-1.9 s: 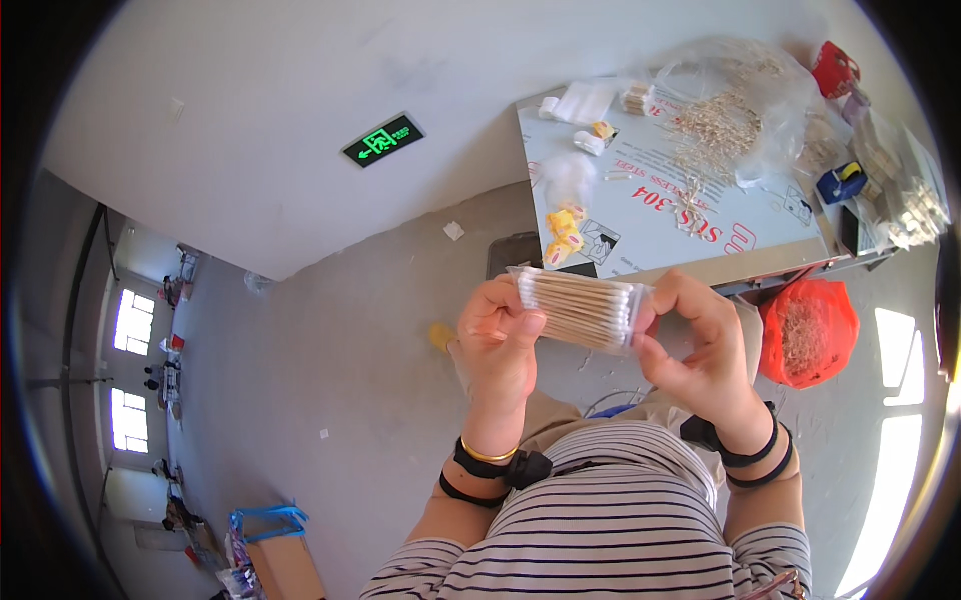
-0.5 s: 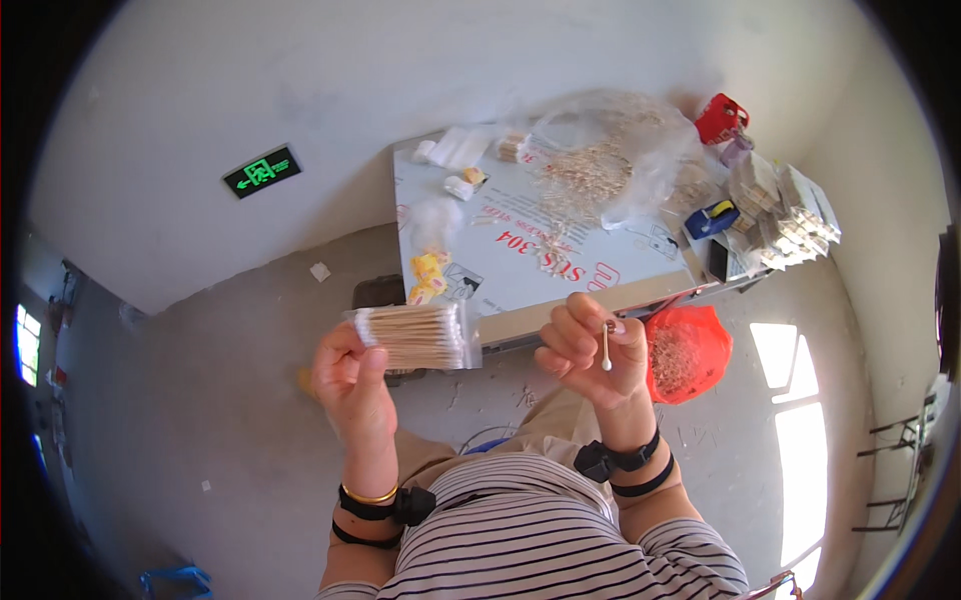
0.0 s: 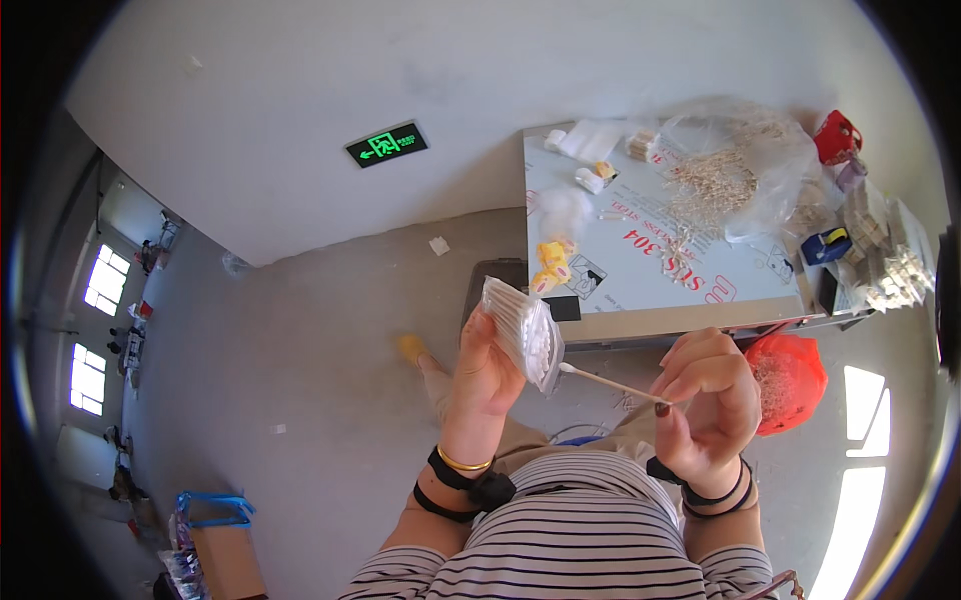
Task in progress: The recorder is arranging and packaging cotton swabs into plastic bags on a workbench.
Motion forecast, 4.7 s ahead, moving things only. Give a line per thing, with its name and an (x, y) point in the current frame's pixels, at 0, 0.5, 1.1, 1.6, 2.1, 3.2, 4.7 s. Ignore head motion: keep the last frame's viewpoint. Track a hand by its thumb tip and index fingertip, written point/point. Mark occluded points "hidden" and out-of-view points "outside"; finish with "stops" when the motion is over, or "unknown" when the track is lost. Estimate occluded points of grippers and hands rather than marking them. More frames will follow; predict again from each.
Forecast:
clear bag of cotton swabs: (522, 331) (528, 332) (615, 375) (624, 396) (612, 383) (619, 367) (578, 332)
single wooden cotton swab: (617, 385) (591, 380) hidden hidden hidden hidden hidden
left hand: (473, 319)/(504, 296) (472, 321)/(497, 297) (609, 402)/(558, 382) (617, 437)/(567, 437) (598, 415)/(577, 414) (606, 399)/(577, 385) (542, 340)/(524, 336)
right hand: (657, 401)/(676, 388) (623, 403)/(645, 392) (629, 376)/(628, 357) (617, 383)/(617, 366) (626, 381)/(622, 358) (638, 369)/(629, 349) (626, 365)/(632, 347)

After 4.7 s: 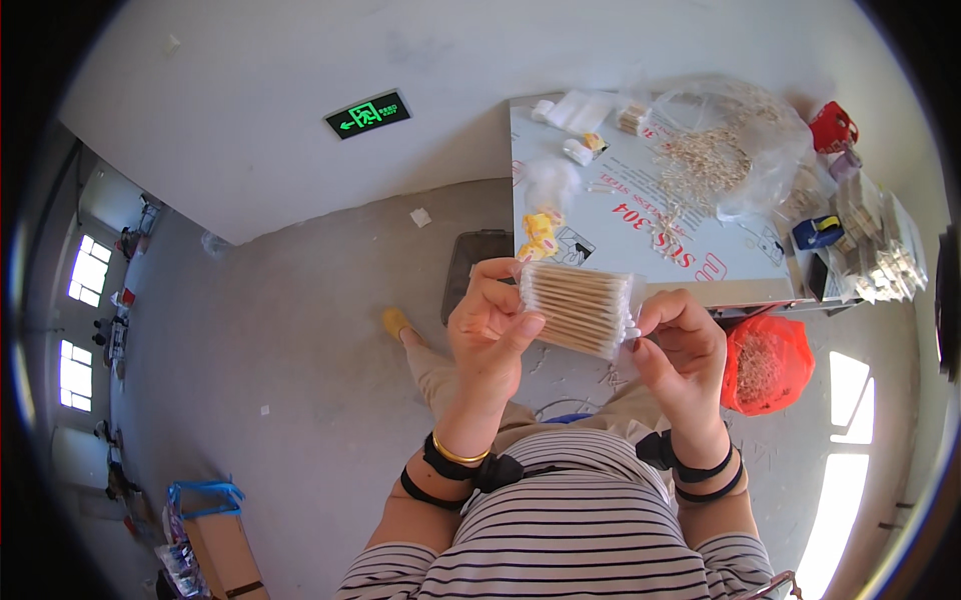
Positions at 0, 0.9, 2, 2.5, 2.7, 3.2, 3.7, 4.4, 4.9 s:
clear bag of cotton swabs: (578, 310) (566, 304) (569, 296) (569, 297) (569, 297) (566, 296) (564, 294) (567, 289) (558, 278)
pair of wooden cotton swabs: hidden hidden hidden hidden hidden (603, 305) (624, 301) (589, 299) (600, 283)
left hand: (539, 319)/(519, 315) (528, 312)/(510, 314) (514, 295)/(519, 297) (517, 296)/(519, 300) (515, 295)/(520, 299) (526, 297)/(519, 305) (515, 295)/(521, 297) (523, 284)/(524, 290) (512, 278)/(519, 282)
right hand: (630, 347)/(636, 328) (617, 336)/(632, 320) (623, 329)/(635, 313) (632, 326)/(627, 311) (633, 330)/(628, 308) (640, 321)/(646, 307) (658, 315)/(663, 301) (625, 318)/(623, 300) (643, 291)/(641, 279)

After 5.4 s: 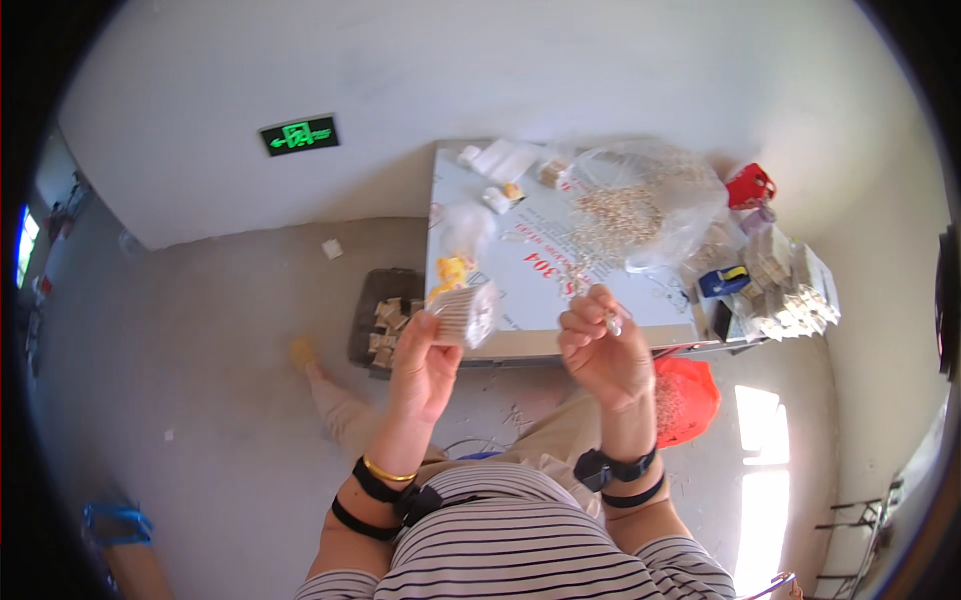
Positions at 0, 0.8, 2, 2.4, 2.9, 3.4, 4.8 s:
clear bag of cotton swabs: (464, 315) (465, 324) (469, 352) (470, 345) (473, 345) (475, 351) (480, 358)
pair of wooden cotton swabs: (610, 319) (639, 337) (563, 395) (555, 390) (543, 384) (525, 384) (538, 372)
left hand: (420, 315)/(436, 310) (412, 325)/(438, 306) (415, 343)/(447, 313) (408, 343)/(429, 330) (415, 345)/(425, 334) (423, 348)/(426, 343) (479, 370)/(444, 299)
right hand: (612, 318)/(606, 305) (633, 336)/(622, 322) (600, 387)/(613, 370) (591, 392)/(605, 381) (579, 389)/(590, 382) (545, 392)/(547, 375) (564, 375)/(566, 364)

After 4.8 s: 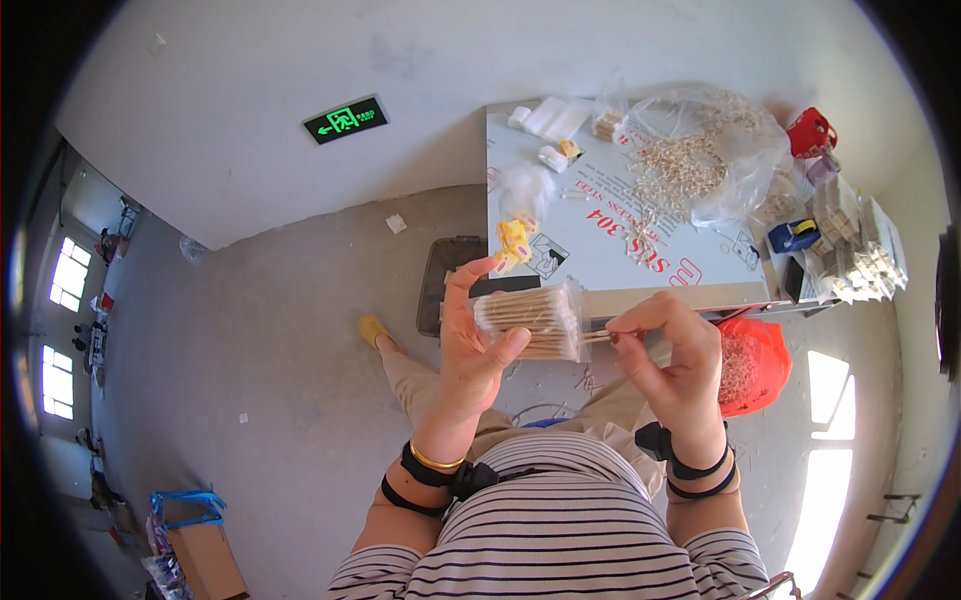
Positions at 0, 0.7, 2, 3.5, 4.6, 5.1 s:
clear bag of cotton swabs: (530, 322) (528, 323) (539, 304) (556, 329) (564, 330) (566, 334)
pair of wooden cotton swabs: (589, 336) (588, 337) (647, 316) (622, 360) (608, 345) hidden
left hand: (528, 335)/(491, 262) (529, 335)/(490, 263) (530, 317)/(507, 255) (537, 334)/(531, 259) (550, 336)/(517, 259) (486, 323)/(528, 262)
right hand: (618, 340)/(618, 327) (621, 338)/(620, 329) (682, 319)/(685, 305) (657, 367)/(670, 355) (642, 347)/(649, 339) (628, 358)/(626, 335)

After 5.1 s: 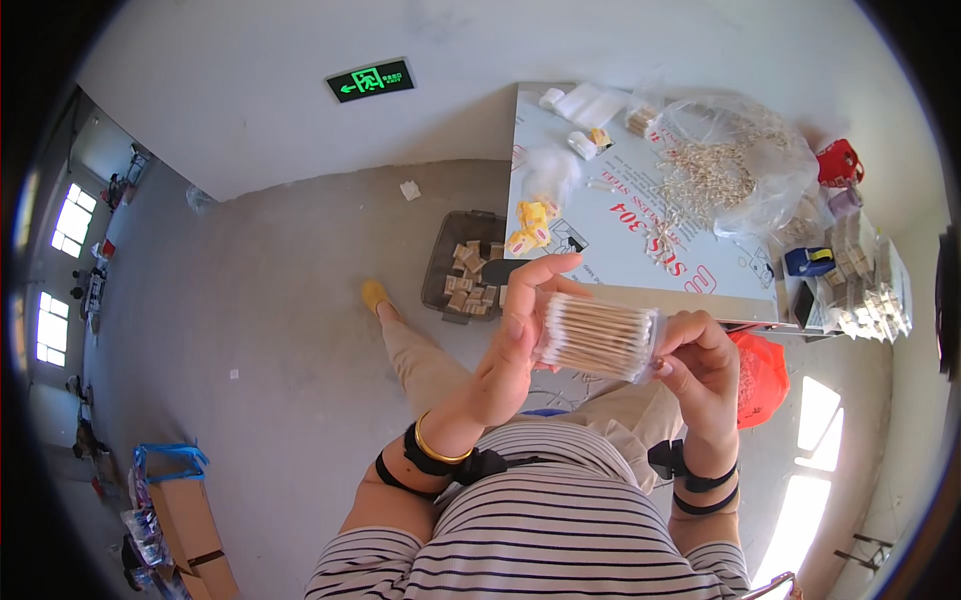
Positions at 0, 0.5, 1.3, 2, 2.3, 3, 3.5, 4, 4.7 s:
clear bag of cotton swabs: (599, 336) (609, 333) (533, 282) (519, 263) (524, 279) (539, 339) (529, 343) (541, 350) (552, 355)
single wooden cotton swab: hidden hidden hidden (608, 255) (614, 258) (599, 369) (588, 380) (591, 380) hidden
left hand: (522, 316)/(567, 253) (571, 317)/(586, 255) (517, 263)/(522, 247) (504, 245)/(509, 232) (503, 259)/(510, 235) (515, 322)/(522, 269) (504, 332)/(503, 270) (522, 334)/(518, 273) (531, 338)/(525, 274)
right hand: (656, 368)/(657, 343) (638, 355)/(623, 312) (647, 270)/(654, 263) (611, 246)/(605, 243) (632, 261)/(627, 255) (635, 381)/(639, 367) (631, 392)/(634, 382) (632, 386)/(630, 376) (603, 392)/(600, 378)

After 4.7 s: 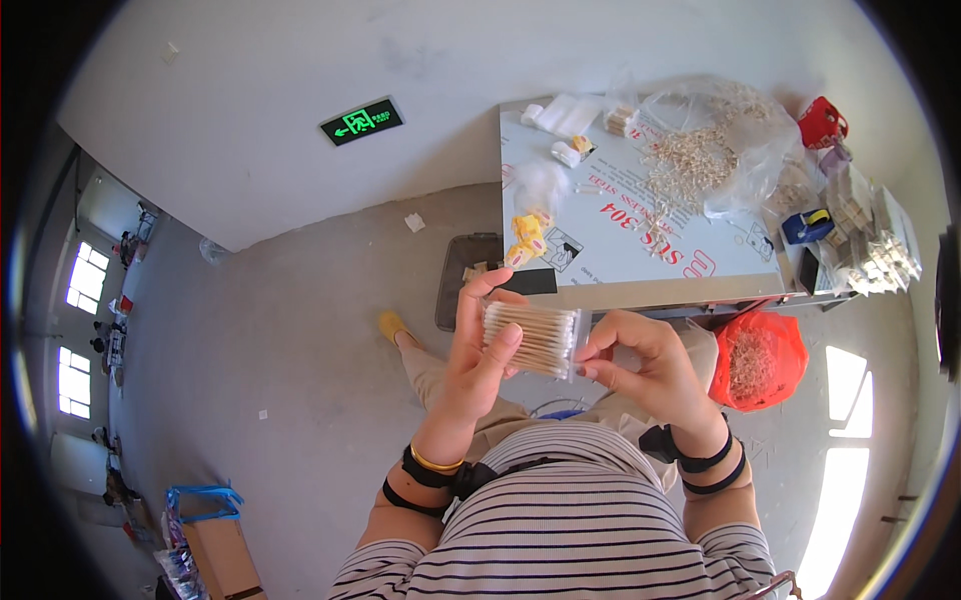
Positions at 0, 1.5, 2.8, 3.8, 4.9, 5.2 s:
clear bag of cotton swabs: (535, 339) (607, 357) (591, 330) (530, 297) (528, 295) (569, 308)
left hand: (512, 326)/(503, 272) (594, 365)/(603, 328) (582, 361)/(568, 346) (497, 302)/(510, 269) (488, 308)/(500, 276) (527, 332)/(497, 309)
right hand: (588, 368)/(583, 355) (632, 306)/(572, 307) (647, 302)/(591, 298) (621, 315)/(585, 267) (584, 326)/(586, 307) (619, 332)/(625, 309)

